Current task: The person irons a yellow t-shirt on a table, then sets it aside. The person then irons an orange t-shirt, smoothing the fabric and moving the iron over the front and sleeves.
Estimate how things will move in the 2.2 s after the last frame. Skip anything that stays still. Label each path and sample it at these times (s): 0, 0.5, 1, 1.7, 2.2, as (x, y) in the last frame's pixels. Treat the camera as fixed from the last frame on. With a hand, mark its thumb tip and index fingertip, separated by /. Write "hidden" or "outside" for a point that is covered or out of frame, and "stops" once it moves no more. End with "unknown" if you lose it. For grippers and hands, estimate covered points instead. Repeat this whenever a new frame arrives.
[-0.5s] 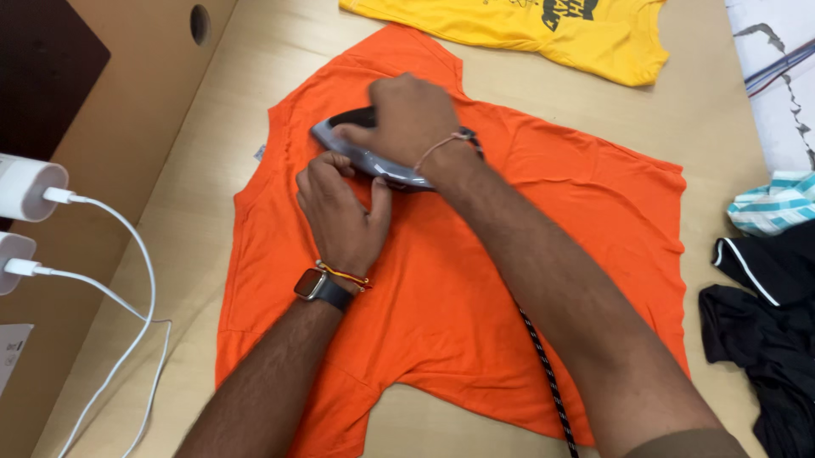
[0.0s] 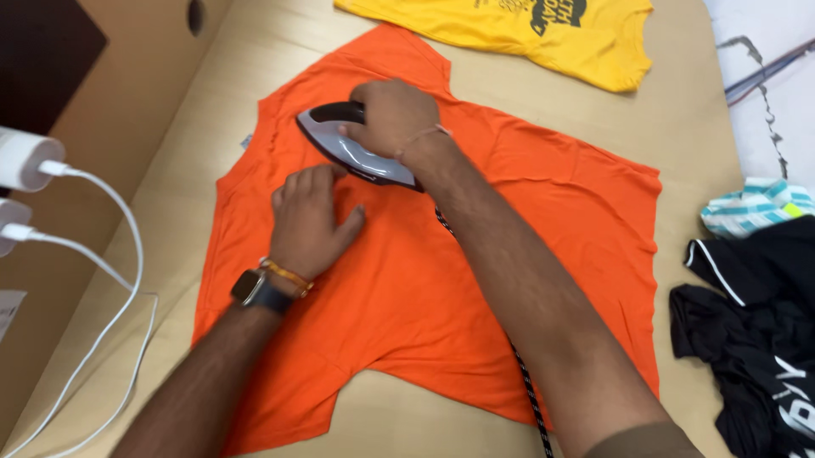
grey and black clothes iron: (362, 144) (300, 200) (334, 150) (346, 137) (466, 214)
left hand: (358, 214)/(336, 176) (271, 269)/(217, 215) (277, 268)/(220, 217) stops
right hand: (340, 131)/(356, 112) (283, 191)/(276, 156) (317, 134)/(320, 106) (336, 119)/(338, 93) (472, 203)/(478, 175)

